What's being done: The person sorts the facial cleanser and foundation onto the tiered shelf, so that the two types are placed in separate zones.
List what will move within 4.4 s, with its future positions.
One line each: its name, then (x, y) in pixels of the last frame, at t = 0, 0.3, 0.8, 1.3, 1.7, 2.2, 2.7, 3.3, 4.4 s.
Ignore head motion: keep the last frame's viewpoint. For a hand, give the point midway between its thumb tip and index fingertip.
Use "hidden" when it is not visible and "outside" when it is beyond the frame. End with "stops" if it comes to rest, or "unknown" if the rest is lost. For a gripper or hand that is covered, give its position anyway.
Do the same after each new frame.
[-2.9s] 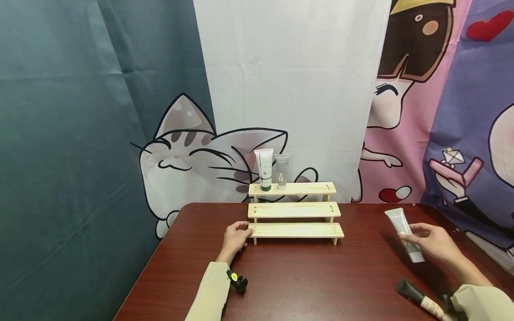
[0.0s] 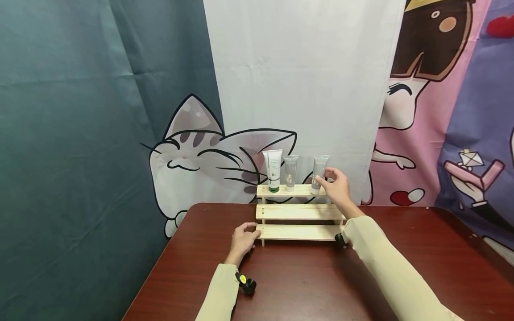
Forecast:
right hand: (321, 173) (318, 173) (317, 174) (318, 177) (322, 183) (333, 191) (345, 201) (366, 212) (404, 244)

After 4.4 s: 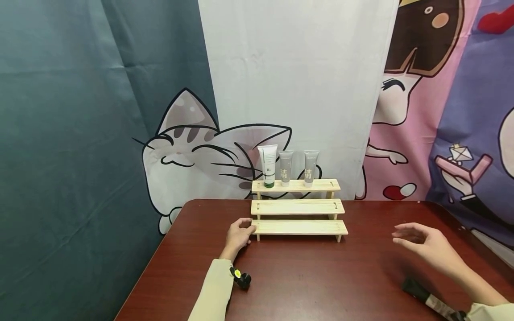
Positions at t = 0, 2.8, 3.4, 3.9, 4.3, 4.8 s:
black and beige foundation tube: (435, 303) (435, 297) (422, 282) (402, 265) (388, 252) (370, 239)
right hand: (396, 236) (436, 305) (423, 286) (402, 266) (387, 251) (369, 238)

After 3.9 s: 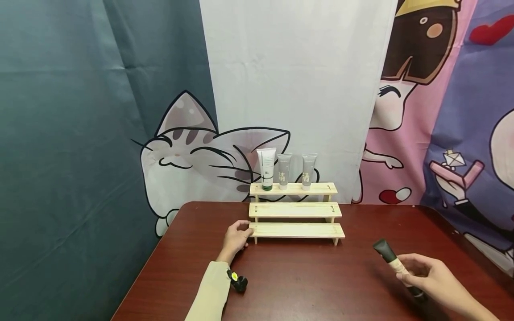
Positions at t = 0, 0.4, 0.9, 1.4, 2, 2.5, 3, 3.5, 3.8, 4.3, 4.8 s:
black and beige foundation tube: (398, 268) (384, 255) (367, 243) (350, 232) (329, 219) (309, 208) (289, 198) (278, 194) (271, 193) (269, 194) (268, 196)
right hand: (397, 269) (383, 254) (366, 242) (349, 231) (329, 218) (309, 207) (289, 196) (277, 192) (271, 191) (268, 193) (266, 197)

